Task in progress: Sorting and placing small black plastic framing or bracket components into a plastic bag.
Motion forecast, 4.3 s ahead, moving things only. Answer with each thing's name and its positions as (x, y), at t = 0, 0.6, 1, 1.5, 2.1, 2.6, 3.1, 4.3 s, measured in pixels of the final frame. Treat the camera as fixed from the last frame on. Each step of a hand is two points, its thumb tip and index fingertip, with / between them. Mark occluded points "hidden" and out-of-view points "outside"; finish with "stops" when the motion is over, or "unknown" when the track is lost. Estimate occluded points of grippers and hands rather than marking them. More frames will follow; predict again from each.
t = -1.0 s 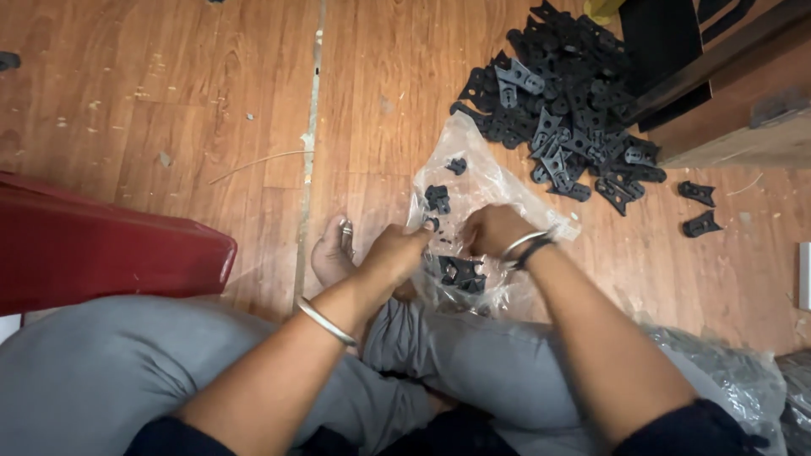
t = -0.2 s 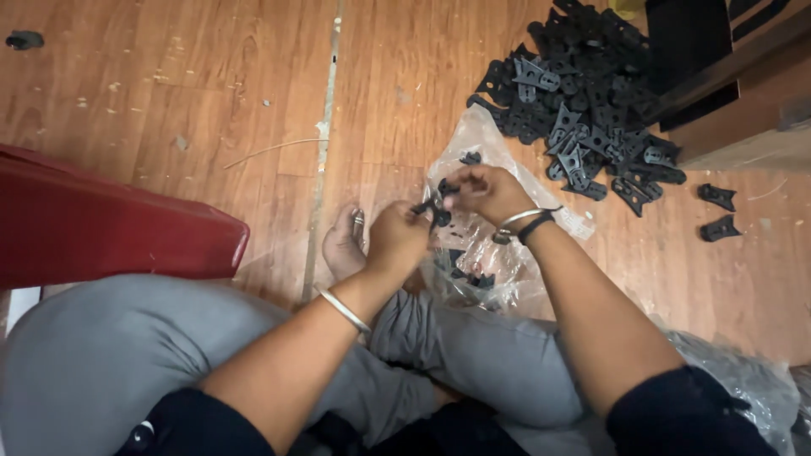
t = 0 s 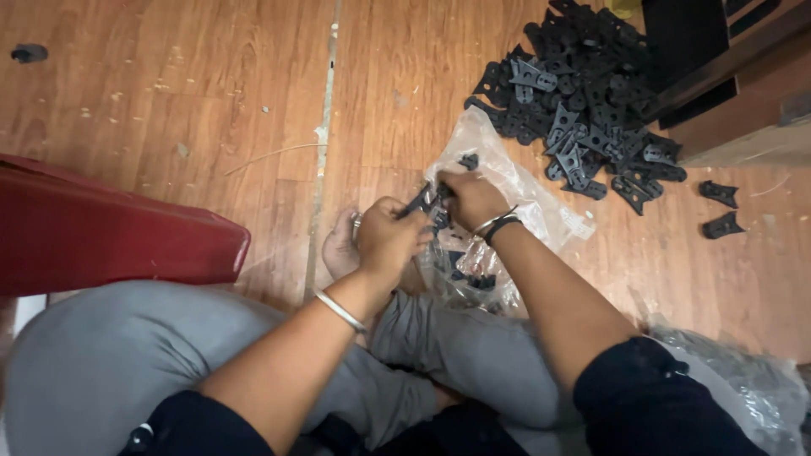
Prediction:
flat black plastic bracket: (416, 204) (450, 236) (459, 222) (448, 224) (450, 232) (453, 236) (453, 236) (573, 149)
small round black plastic insert: hidden (504, 199) (476, 204) (462, 214) (456, 213) (458, 213) (450, 210) hidden
left hand: (421, 209)/(418, 214) (457, 231)/(467, 224) (462, 239)/(459, 212) (454, 237)/(452, 215) (453, 231)/(458, 218) (455, 228)/(452, 221) (457, 221)/(457, 222) (471, 227)/(445, 184)
right hand: (447, 196)/(441, 180) (497, 198)/(511, 190) (486, 207)/(486, 198) (470, 215)/(472, 209) (468, 210)/(469, 205) (466, 215)/(467, 206) (462, 208)/(467, 202) (603, 157)/(602, 145)

